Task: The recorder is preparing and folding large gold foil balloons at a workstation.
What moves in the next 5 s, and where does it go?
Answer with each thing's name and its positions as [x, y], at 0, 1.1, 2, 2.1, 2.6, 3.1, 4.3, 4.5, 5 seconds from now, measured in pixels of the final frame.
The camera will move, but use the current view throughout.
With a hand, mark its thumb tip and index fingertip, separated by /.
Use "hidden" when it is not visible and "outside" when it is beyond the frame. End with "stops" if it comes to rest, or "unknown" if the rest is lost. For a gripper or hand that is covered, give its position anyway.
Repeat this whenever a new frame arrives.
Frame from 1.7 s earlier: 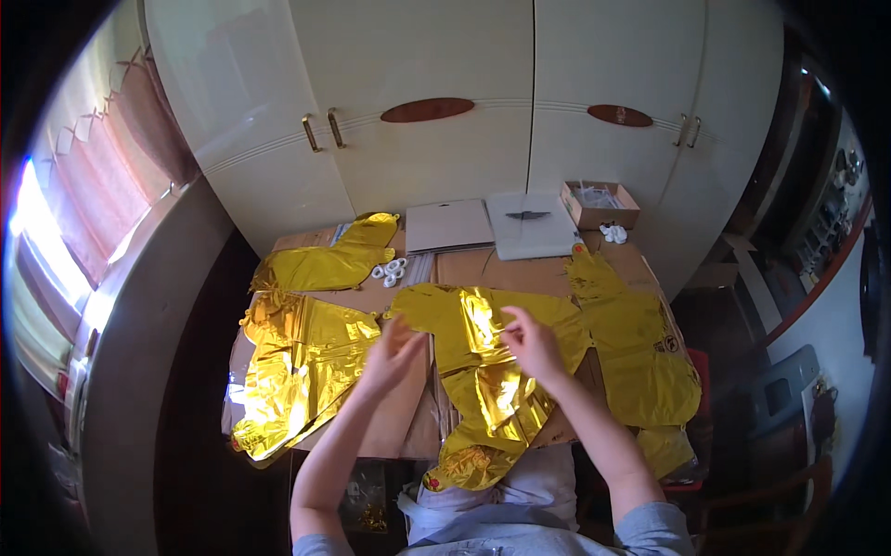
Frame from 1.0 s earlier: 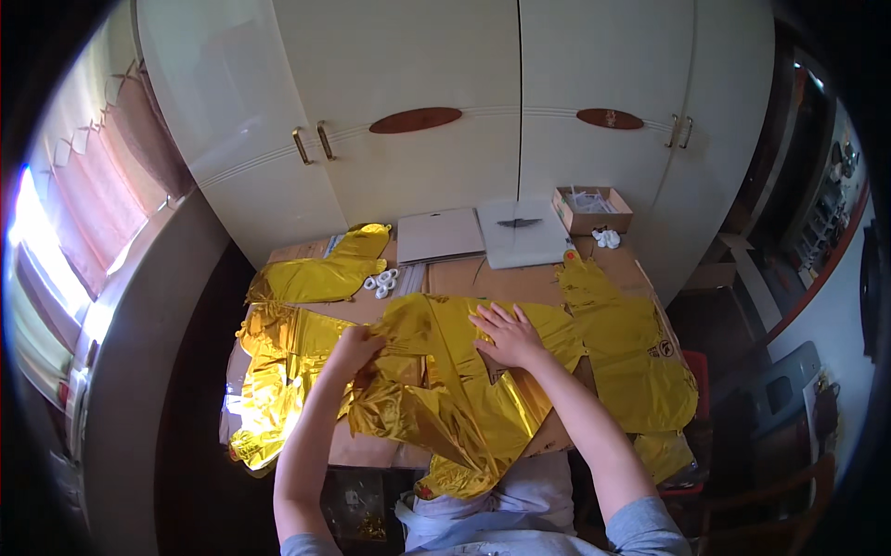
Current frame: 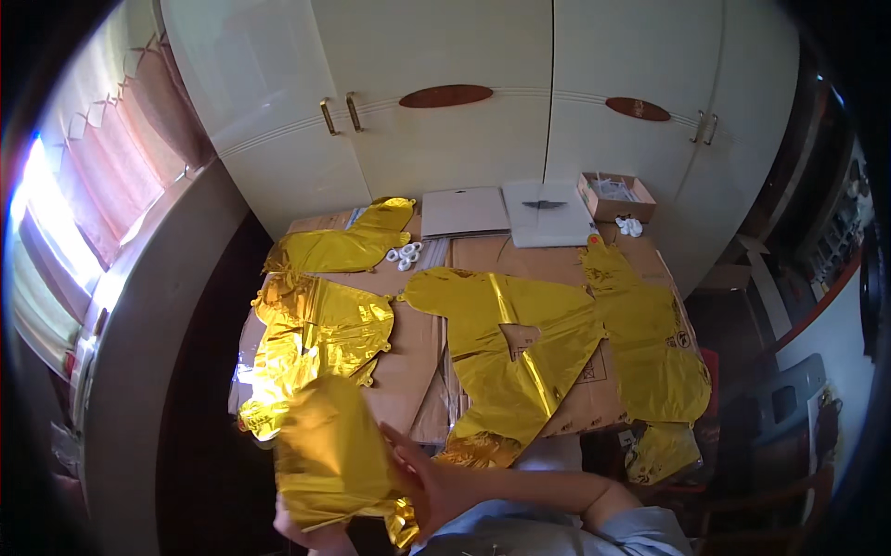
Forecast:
gold foil sheet: [338, 456] [378, 502] [381, 501] [387, 502] [384, 504] [376, 509] [372, 501] [346, 503] [359, 502]
left hand: [297, 492]/[297, 476] [385, 513]/[372, 501] [386, 497]/[385, 500] [387, 494]/[386, 498] [387, 492]/[389, 498] [399, 531]/[392, 523] [386, 511]/[386, 512] [378, 496]/[375, 490] [441, 470]/[433, 452]
right hand: [410, 526]/[386, 440] [393, 495]/[387, 488] [445, 520]/[441, 511] [443, 520]/[440, 510] [441, 534]/[426, 513] [505, 470]/[492, 459] [509, 458]/[506, 456] [506, 458]/[515, 451] [486, 456]/[497, 449]

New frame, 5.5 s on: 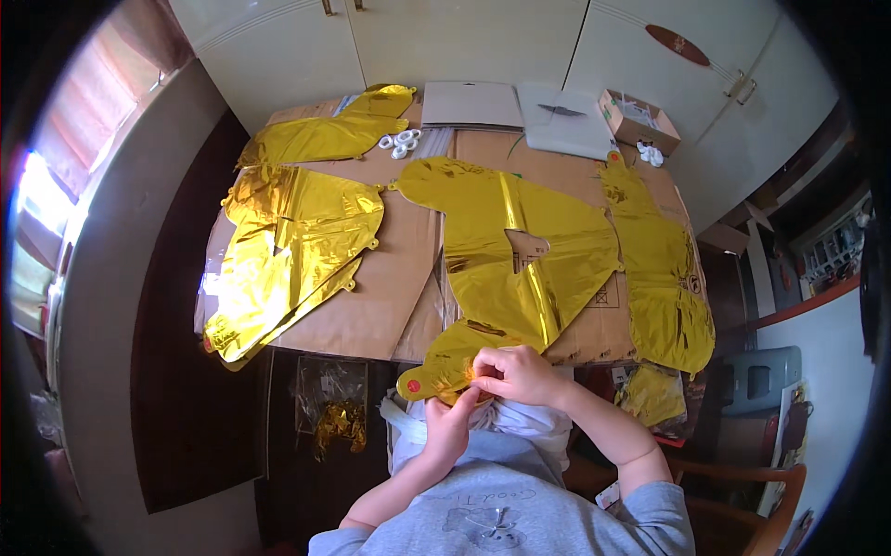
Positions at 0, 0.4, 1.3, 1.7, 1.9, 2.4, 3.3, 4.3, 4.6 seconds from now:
left hand: [474, 390]/[471, 375] [441, 379]/[451, 366] [443, 384]/[446, 370] [451, 380]/[449, 366] [454, 379]/[450, 365] [453, 390]/[445, 369] [424, 375]/[432, 360] [431, 376]/[437, 363] [437, 381]/[434, 364]
right hand: [478, 382]/[479, 372] [498, 328]/[488, 315] [590, 182]/[590, 181] [597, 218]/[606, 206] [470, 408]/[458, 361] [466, 367]/[464, 354] [486, 379]/[479, 376] [477, 330]/[480, 326] [543, 218]/[548, 217]

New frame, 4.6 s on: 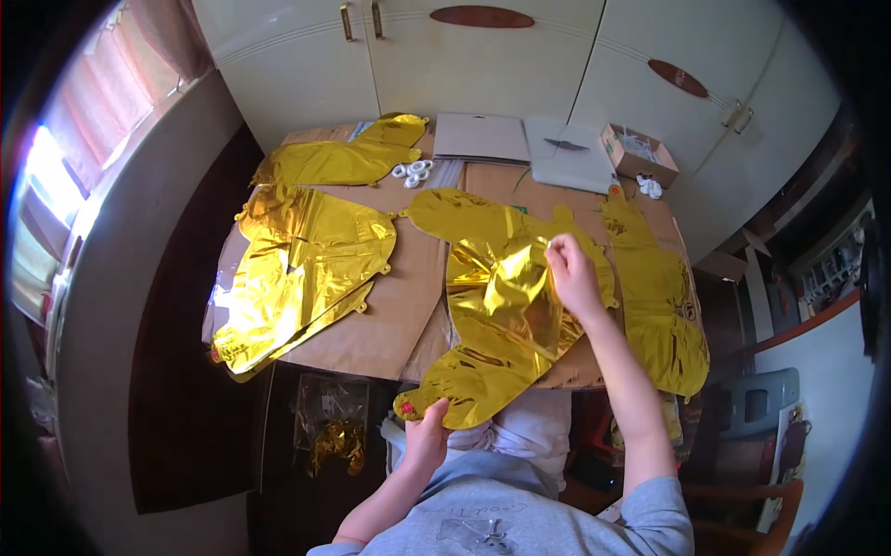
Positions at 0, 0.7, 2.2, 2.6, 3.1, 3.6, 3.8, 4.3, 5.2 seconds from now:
stack of gold foil number-4 balloons: [512, 292] [526, 270] [522, 271] [514, 275] [523, 269] [522, 274] [522, 271] [522, 276] [541, 270]
right hand: [548, 250]/[553, 249] [596, 166]/[600, 166] [526, 193]/[529, 180] [504, 198]/[501, 182] [564, 174]/[572, 154] [446, 408]/[437, 377] [451, 376]/[451, 367] [553, 199]/[543, 209] [658, 193]/[644, 192]

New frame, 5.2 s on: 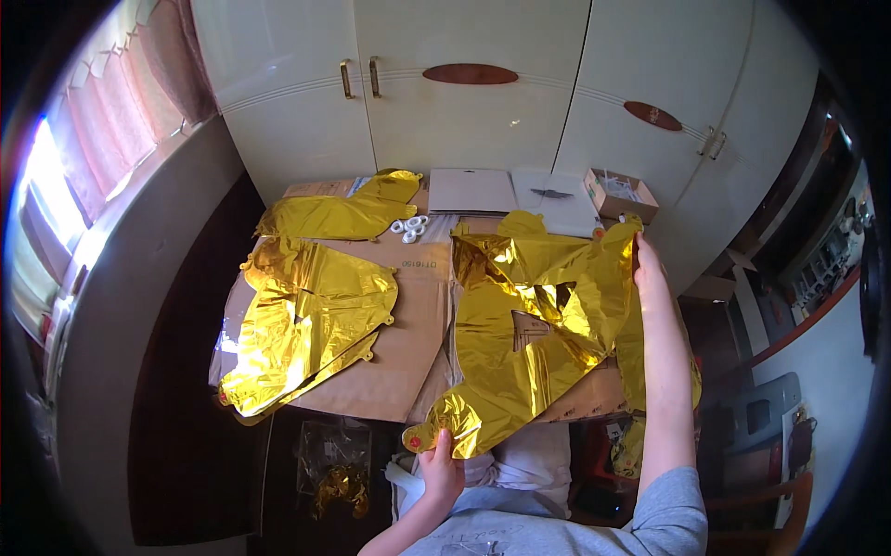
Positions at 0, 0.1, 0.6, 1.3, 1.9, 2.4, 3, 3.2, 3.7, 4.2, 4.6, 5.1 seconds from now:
stack of gold foil number-4 balloons: [532, 314] [531, 314] [534, 316] [537, 314] [528, 318] [524, 319] [533, 323] [535, 319] [540, 316] [536, 319] [517, 330] [527, 324]
left hand: [443, 432]/[449, 423] [441, 432]/[449, 423] [452, 410]/[457, 407] [465, 269]/[459, 248] [430, 467]/[425, 460] [441, 434]/[451, 425] [437, 432]/[448, 424] [437, 432]/[447, 424] [435, 434]/[445, 425] [434, 433]/[449, 432] [437, 433]/[447, 441] [438, 434]/[454, 434]
right hand: [638, 229]/[625, 230] [634, 231]/[624, 233] [615, 241]/[610, 245] [643, 260]/[640, 262] [486, 452]/[468, 436] [484, 411]/[494, 409] [615, 239]/[619, 244] [632, 244]/[633, 247] [653, 261]/[654, 265] [575, 247]/[584, 215] [462, 252]/[470, 250] [565, 212]/[572, 210]

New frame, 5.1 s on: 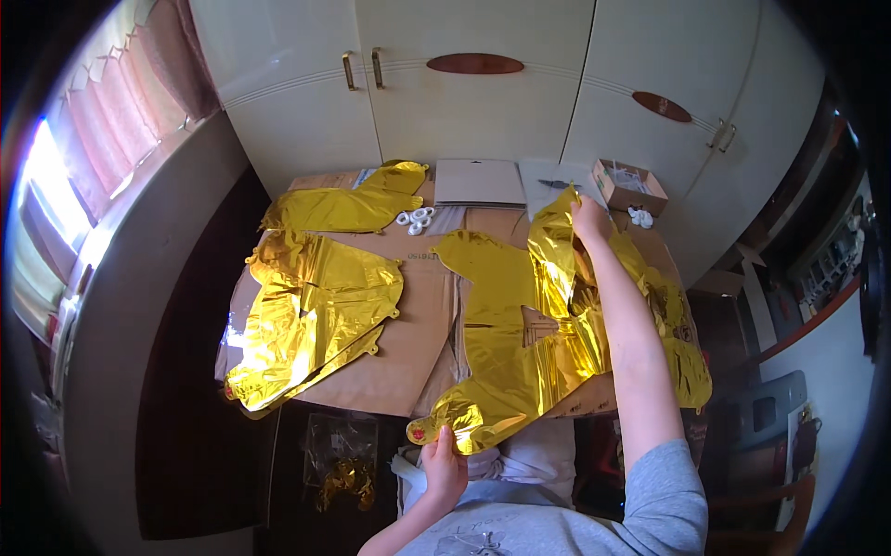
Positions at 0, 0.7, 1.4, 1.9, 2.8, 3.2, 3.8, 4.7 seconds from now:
left hand: [443, 427]/[459, 428] [442, 428]/[450, 420] [437, 436]/[443, 425] [437, 435]/[449, 425] [456, 436]/[453, 423] [459, 437]/[456, 425] [451, 433]/[440, 419] [510, 317]/[498, 298]
right hand: [574, 203]/[581, 201] [464, 445]/[448, 406] [465, 439]/[463, 424] [484, 435]/[484, 426] [476, 425]/[482, 425] [470, 436]/[465, 422] [468, 397]/[473, 398] [654, 223]/[649, 227]

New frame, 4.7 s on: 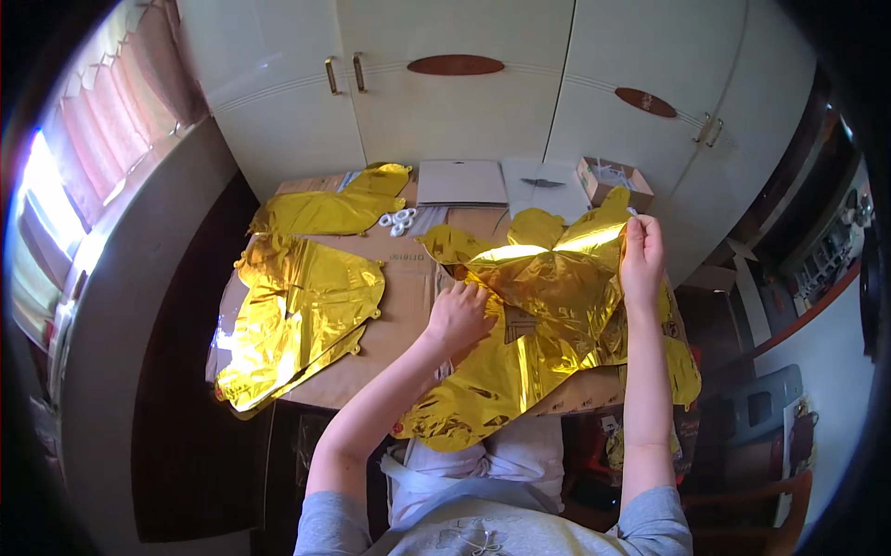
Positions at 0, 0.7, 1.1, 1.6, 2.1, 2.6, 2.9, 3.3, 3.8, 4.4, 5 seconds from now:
stack of gold foil number-4 balloons: [529, 313] [542, 314] [543, 321] [527, 317] [520, 315] [522, 315] [513, 328] [522, 325] [531, 313] stops
left hand: [492, 316]/[480, 298] [501, 288]/[487, 251] unknown
right hand: [633, 219]/[628, 223] [705, 291]/[700, 287] [705, 333]/[704, 338] [499, 432]/[483, 405] [457, 436]/[469, 426] [468, 392]/[473, 396] [569, 287]/[569, 299] [604, 264]/[601, 272] [646, 282]/[642, 287] [673, 283]/[666, 288] [665, 288]/[657, 292]

